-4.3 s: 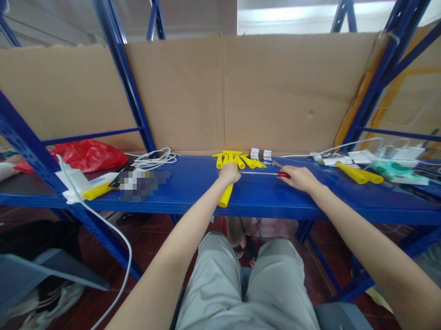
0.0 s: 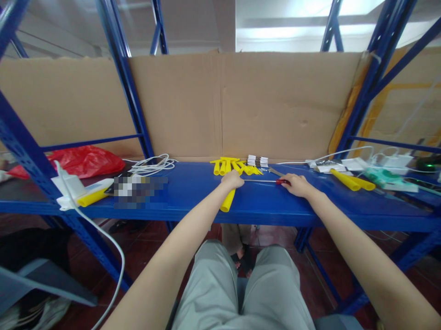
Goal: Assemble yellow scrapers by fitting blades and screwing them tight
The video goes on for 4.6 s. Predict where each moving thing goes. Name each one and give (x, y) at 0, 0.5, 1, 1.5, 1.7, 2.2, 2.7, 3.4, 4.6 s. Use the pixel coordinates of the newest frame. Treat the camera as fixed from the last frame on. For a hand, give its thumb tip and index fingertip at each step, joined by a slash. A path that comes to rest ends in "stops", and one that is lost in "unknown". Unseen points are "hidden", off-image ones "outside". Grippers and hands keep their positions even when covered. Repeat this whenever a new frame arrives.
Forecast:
right hand: (282, 182)/(277, 180) (278, 175)/(273, 174) (267, 175)/(259, 171) (262, 174)/(262, 174) (263, 173)/(264, 173) (257, 167)/(257, 170) (241, 177)/(244, 180) (240, 178)/(243, 181) (243, 179)/(241, 174)

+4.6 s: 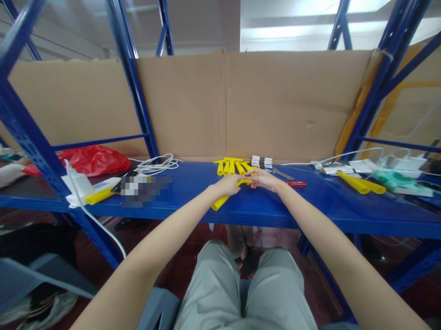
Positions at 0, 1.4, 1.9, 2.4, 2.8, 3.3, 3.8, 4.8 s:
yellow plastic scraper: (225, 197) (229, 188) stops
left hand: (238, 188)/(248, 178) (241, 177)/(238, 168) (242, 176)/(238, 167) (242, 177)/(240, 167) (243, 177)/(240, 167) stops
right hand: (247, 179)/(245, 174) (283, 173)/(279, 172) (276, 175)/(271, 173) (273, 174)/(270, 174) (273, 173)/(270, 174) (276, 175)/(275, 177) (278, 176)/(276, 179) (259, 165)/(263, 165)

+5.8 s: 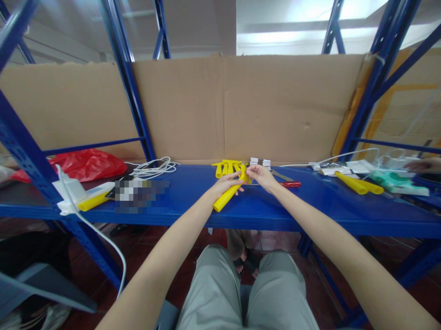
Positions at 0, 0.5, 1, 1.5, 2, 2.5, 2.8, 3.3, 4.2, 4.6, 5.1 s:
right hand: (244, 172)/(248, 172) (243, 171)/(248, 173) (244, 171)/(248, 174) (243, 170)/(249, 173) (243, 170)/(248, 173) (243, 170)/(248, 174) (243, 171)/(250, 173) (243, 172)/(251, 173) (270, 170)/(270, 171) (276, 179)/(279, 185) (274, 186)/(276, 185)

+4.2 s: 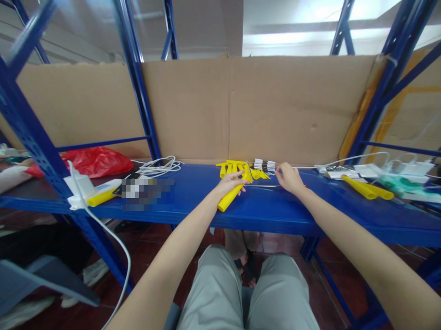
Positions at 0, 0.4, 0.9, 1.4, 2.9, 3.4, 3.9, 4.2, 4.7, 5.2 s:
right hand: (275, 171)/(275, 172) (280, 181)/(283, 186) (278, 187)/(280, 186) (279, 183)/(282, 183) stops

